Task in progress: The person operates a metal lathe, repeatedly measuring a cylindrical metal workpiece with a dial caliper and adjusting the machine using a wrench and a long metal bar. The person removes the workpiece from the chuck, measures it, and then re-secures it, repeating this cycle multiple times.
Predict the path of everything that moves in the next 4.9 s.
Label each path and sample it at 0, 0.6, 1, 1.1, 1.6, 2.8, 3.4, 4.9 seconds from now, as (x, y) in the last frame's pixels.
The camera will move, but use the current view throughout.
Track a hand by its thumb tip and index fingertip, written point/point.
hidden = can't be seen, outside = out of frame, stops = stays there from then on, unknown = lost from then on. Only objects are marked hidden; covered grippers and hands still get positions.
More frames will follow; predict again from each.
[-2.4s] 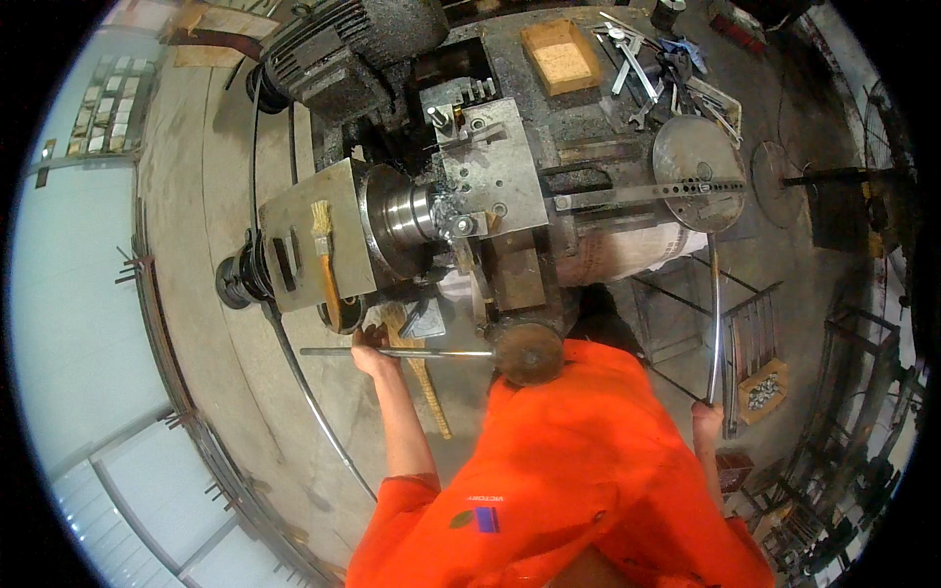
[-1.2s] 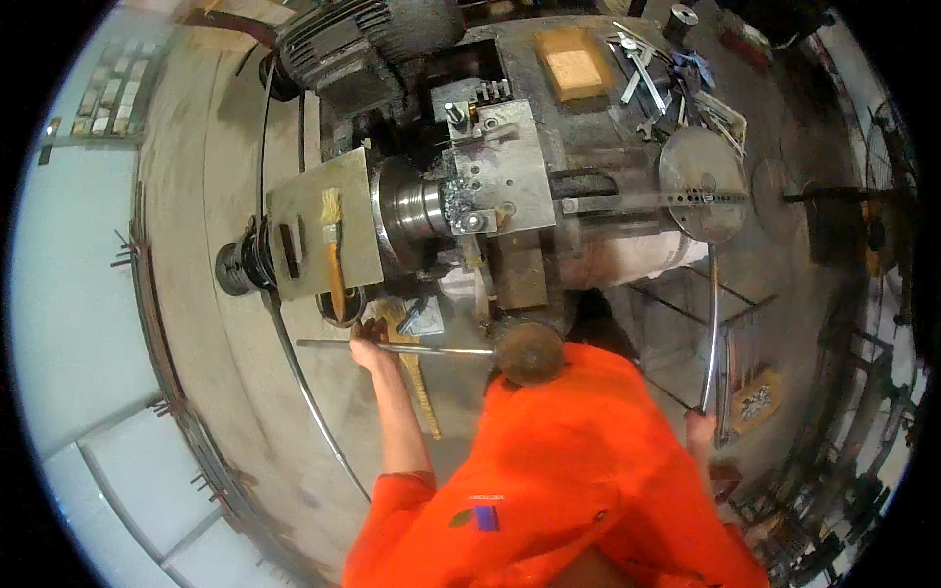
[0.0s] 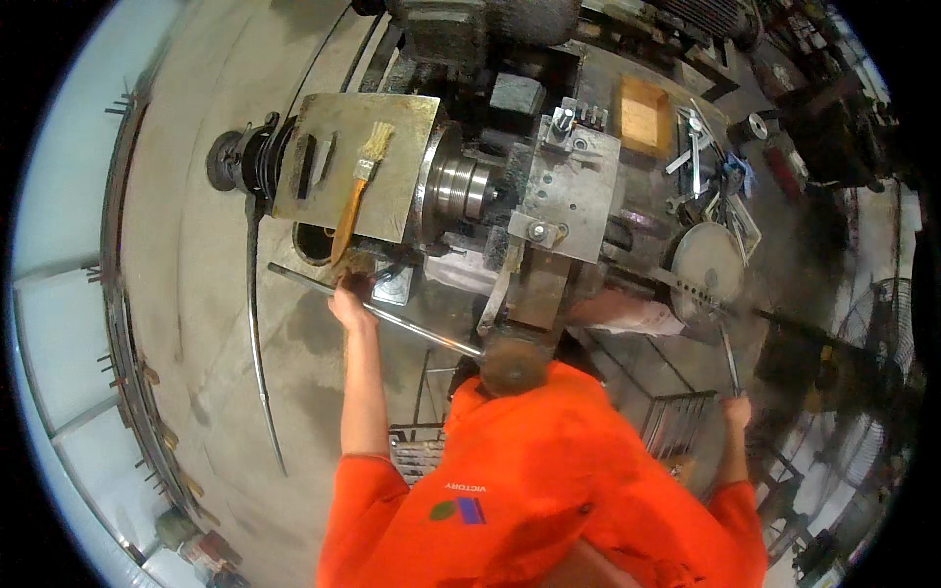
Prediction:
straight steel lever with rusty round hub: (376, 312) (362, 310) stops
long shiny steel feed lever: (728, 356) (685, 400) (670, 403) (666, 402) (660, 400) stops
left hand: (346, 273)/(349, 269) (332, 272)/(339, 269) (328, 272)/(332, 267) stops
right hand: (728, 400)/(742, 391) (657, 459)/(659, 462) (638, 461)/(638, 467) (635, 461)/(636, 467) (623, 461)/(621, 468) (615, 459)/(610, 462) stops

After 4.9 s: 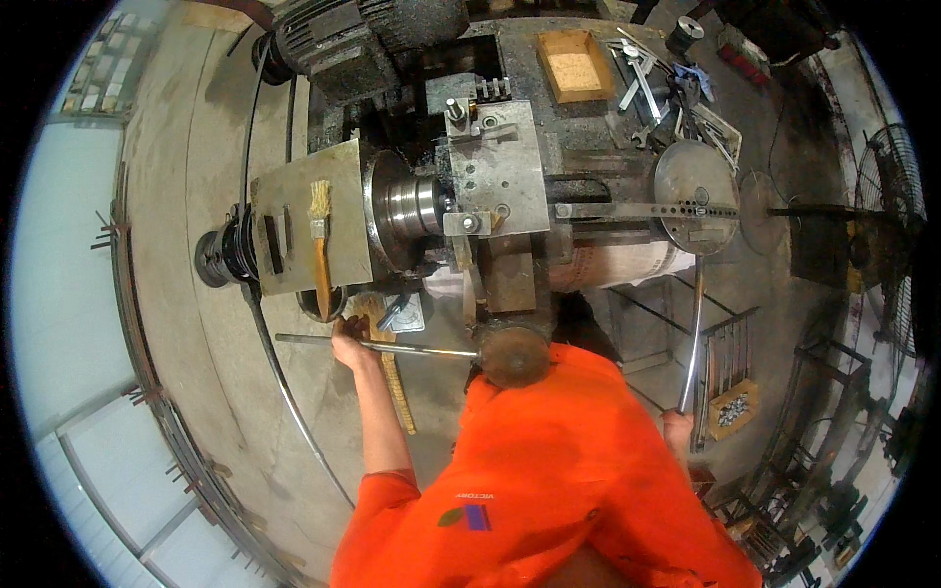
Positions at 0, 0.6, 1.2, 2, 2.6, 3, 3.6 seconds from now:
long shiny steel feed lever: (695, 340) (695, 339) (695, 340) (694, 340) (694, 340) (692, 340) (712, 325)
right hand: (670, 412)/(669, 417) (668, 412)/(669, 419) (669, 413)/(667, 418) (666, 413)/(664, 418) (665, 413)/(664, 419) (665, 412)/(663, 417) (711, 394)/(713, 398)

